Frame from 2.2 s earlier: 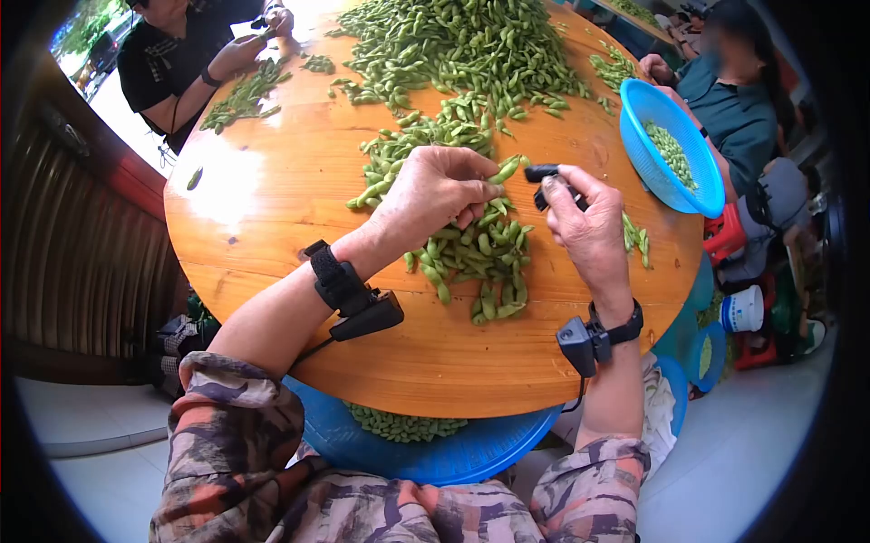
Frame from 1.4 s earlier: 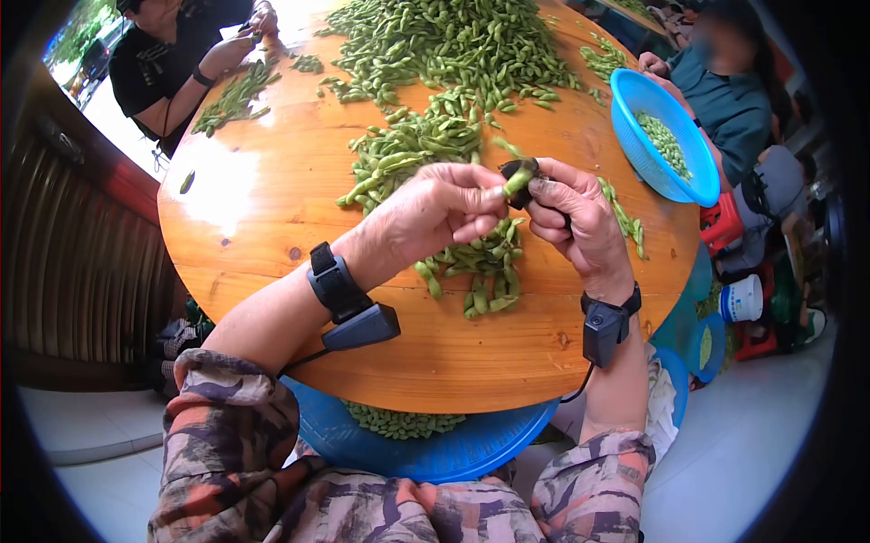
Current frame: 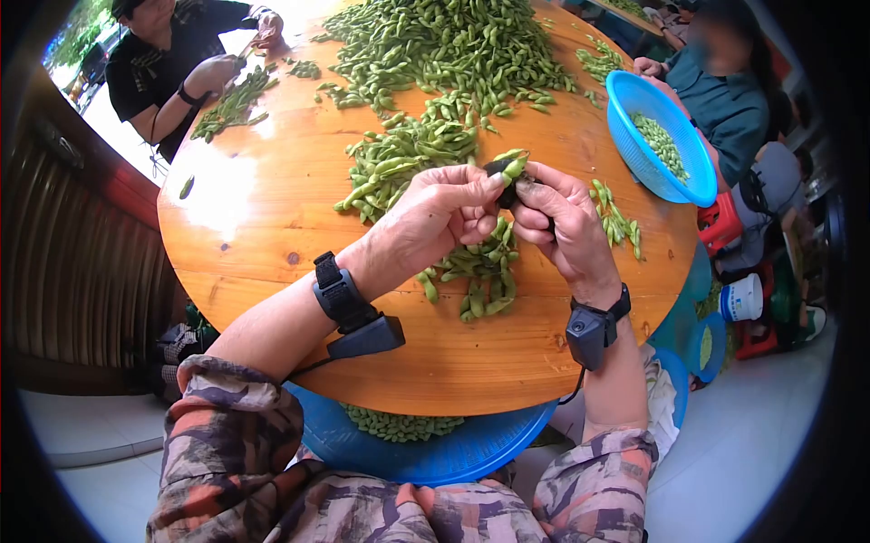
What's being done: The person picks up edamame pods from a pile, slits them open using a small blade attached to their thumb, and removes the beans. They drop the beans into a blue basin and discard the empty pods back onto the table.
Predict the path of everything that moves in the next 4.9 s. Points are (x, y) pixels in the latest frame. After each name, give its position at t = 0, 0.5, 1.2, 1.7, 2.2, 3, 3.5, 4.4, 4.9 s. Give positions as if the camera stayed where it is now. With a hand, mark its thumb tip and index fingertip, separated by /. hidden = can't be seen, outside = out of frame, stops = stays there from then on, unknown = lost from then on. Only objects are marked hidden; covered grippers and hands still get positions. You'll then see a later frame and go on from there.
green edamame pod: (514, 168) (486, 184) (479, 176) (474, 176) (484, 179) (482, 170) (489, 159) (492, 178) (490, 184)
left hand: (496, 179)/(485, 194) (482, 184)/(482, 198) (469, 176)/(486, 176) (468, 183)/(478, 187) (472, 193)/(487, 194) (471, 161)/(489, 155) (477, 168)/(482, 158) (500, 191)/(503, 189) (496, 192)/(496, 203)
right hand: (526, 182)/(503, 175) (496, 204)/(478, 205) (490, 202)/(486, 181) (492, 199)/(487, 175) (507, 193)/(499, 176) (525, 187)/(518, 172) (524, 180)/(514, 181) (522, 182)/(502, 175) (512, 189)/(496, 188)

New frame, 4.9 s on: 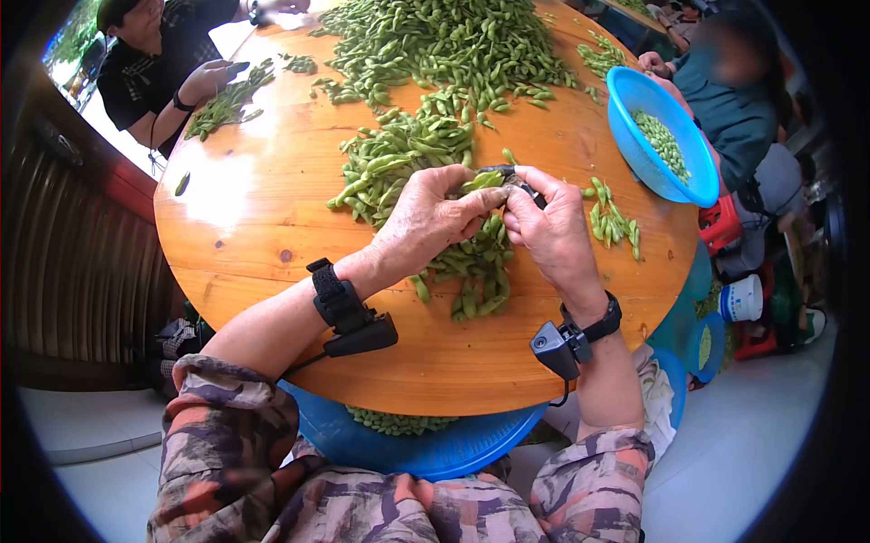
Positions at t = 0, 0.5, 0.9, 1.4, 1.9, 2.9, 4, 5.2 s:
green edamame pod: (484, 182) (477, 175) (481, 176) (523, 168) (556, 187) hidden hidden hidden
left hand: (489, 190)/(489, 202) (485, 181)/(490, 190) (484, 184)/(485, 188) (489, 199)/(509, 201) (500, 272)/(518, 272) (490, 190)/(484, 187) (475, 187)/(477, 181) (474, 182)/(490, 180)
right hand: (505, 187)/(489, 186) (503, 187)/(491, 187) (503, 189)/(500, 174) (544, 177)/(537, 168) (578, 177)/(576, 164) (521, 189)/(507, 190) (510, 184)/(494, 180) (495, 196)/(491, 188)

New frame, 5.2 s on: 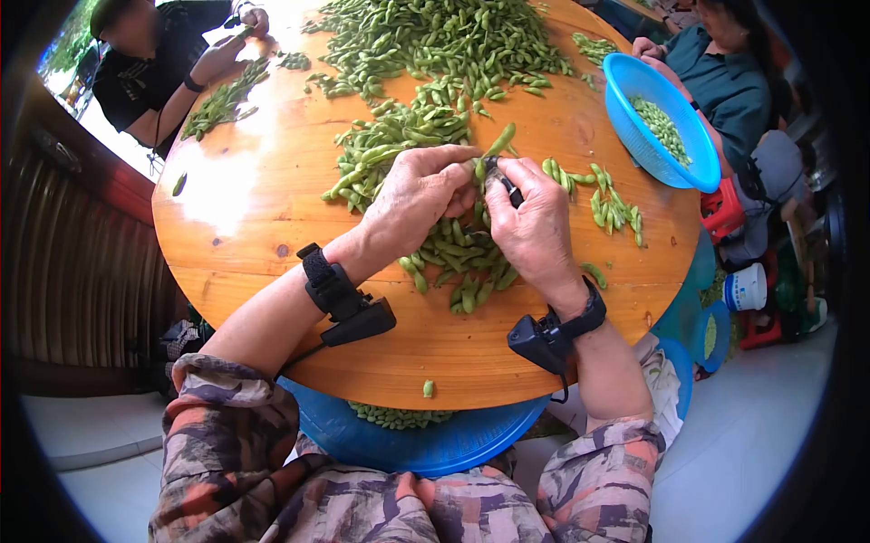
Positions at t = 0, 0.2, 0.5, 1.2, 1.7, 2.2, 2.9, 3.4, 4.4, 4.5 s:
sprig of green edamame pods: (491, 153) (466, 148) (464, 154) (479, 139) (481, 133) (497, 143) (508, 161) (493, 169) (469, 138) (480, 135)
left hand: (470, 168)/(487, 166) (456, 164)/(471, 173) (455, 170)/(459, 180) (478, 158)/(485, 172) (468, 151)/(466, 170) (484, 170)/(481, 184) (492, 167)/(486, 192) (479, 179)/(462, 192) (476, 152)/(472, 165) (475, 154)/(475, 165)
right hand: (492, 182)/(487, 174) (486, 183)/(481, 168) (490, 182)/(484, 164) (526, 166)/(521, 149) (511, 198)/(492, 195) (508, 172)/(492, 173) (508, 174)/(498, 176) (491, 187)/(484, 189) (523, 170)/(519, 157) (513, 176)/(504, 179)

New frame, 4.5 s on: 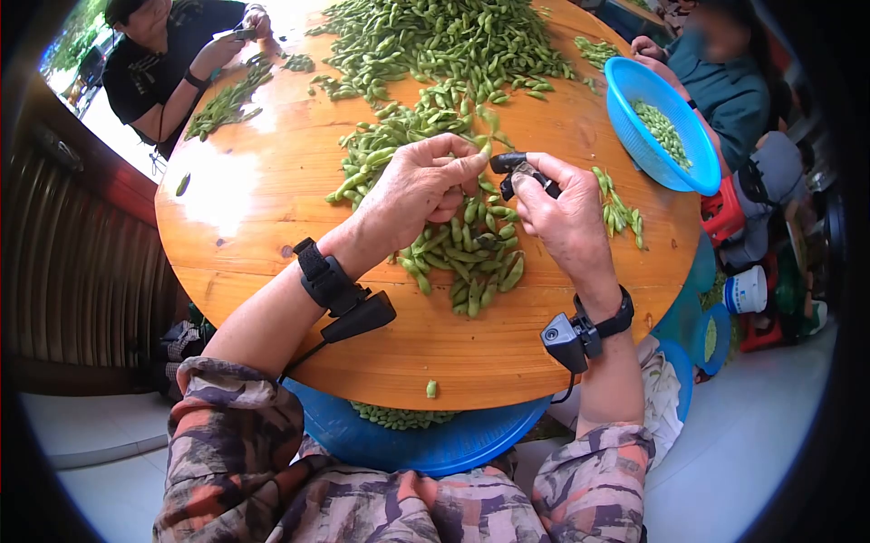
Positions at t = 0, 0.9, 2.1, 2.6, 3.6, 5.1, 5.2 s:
sprig of green edamame pods: (485, 138) (510, 140) (470, 156) (489, 158) (477, 153) (499, 151) (501, 151)
left hand: (480, 156)/(480, 167) (495, 174)/(491, 180) (462, 221)/(466, 200) (459, 133)/(478, 150) (465, 149)/(469, 167) (476, 156)/(479, 186) (477, 156)/(479, 187)
right hand: (517, 179)/(509, 182) (518, 170)/(502, 168) (496, 186)/(490, 166) (518, 184)/(513, 173) (505, 184)/(498, 178) (511, 174)/(498, 168) (511, 174)/(498, 168)

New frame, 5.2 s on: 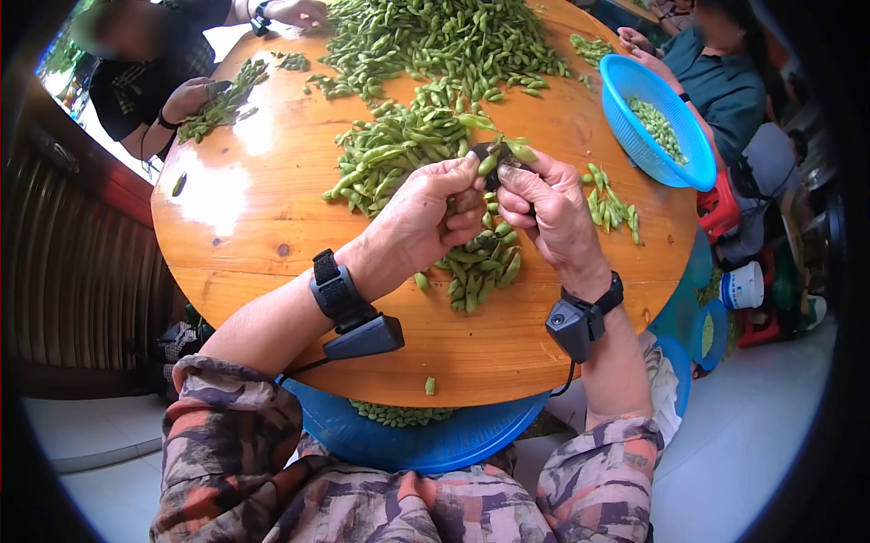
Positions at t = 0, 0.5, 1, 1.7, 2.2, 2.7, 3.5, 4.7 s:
sprig of green edamame pods: (496, 148) (499, 146) (499, 150) (494, 160) (501, 155) (571, 145) (544, 129) (544, 129)
left hand: (473, 153)/(475, 184) (483, 159)/(475, 179) (493, 171)/(482, 189) (471, 168)/(472, 191) (473, 166)/(484, 182) (501, 410)/(476, 410) (493, 176)/(493, 170) (487, 166)/(482, 157)
right hand: (507, 171)/(494, 165) (503, 171)/(491, 165) (503, 175)/(491, 180) (491, 184)/(486, 176) (507, 172)/(496, 167) (573, 167)/(575, 169) (586, 145)/(587, 137) (517, 163)/(504, 159)

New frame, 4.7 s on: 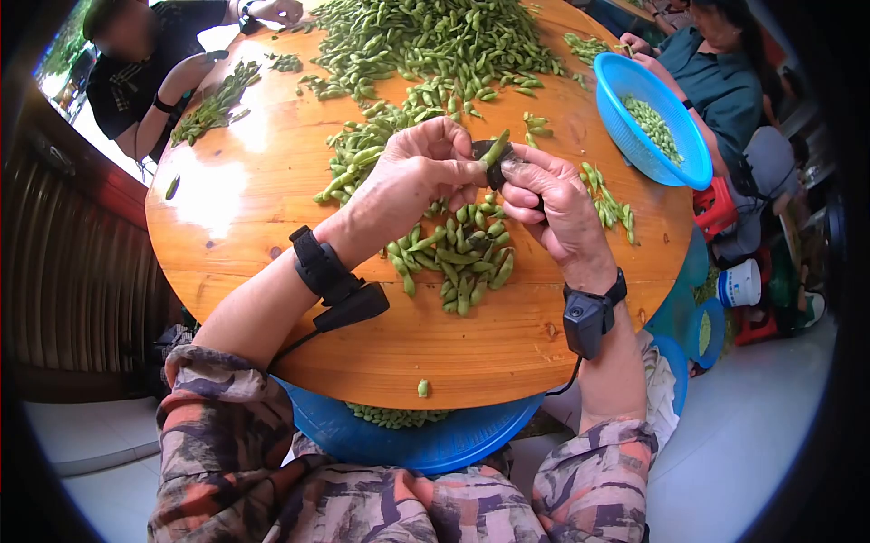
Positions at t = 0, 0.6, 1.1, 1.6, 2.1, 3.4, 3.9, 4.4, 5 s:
green edamame pod: (495, 149) (493, 156) (484, 154) (469, 142) hidden hidden hidden hidden hidden
left hand: (478, 167)/(473, 157) (484, 168)/(476, 167) (473, 157)/(483, 160) (469, 141)/(477, 146) (492, 183)/(499, 192) (486, 201)/(471, 199) (486, 154)/(487, 166) (485, 147)/(485, 161) (479, 147)/(479, 163)
right hand: (509, 163)/(496, 159) (497, 179)/(480, 181) (497, 167)/(496, 165) (508, 165)/(509, 160) (496, 173)/(495, 153) (560, 150)/(558, 142) (511, 171)/(499, 164) (512, 157)/(498, 156) (505, 163)/(491, 153)

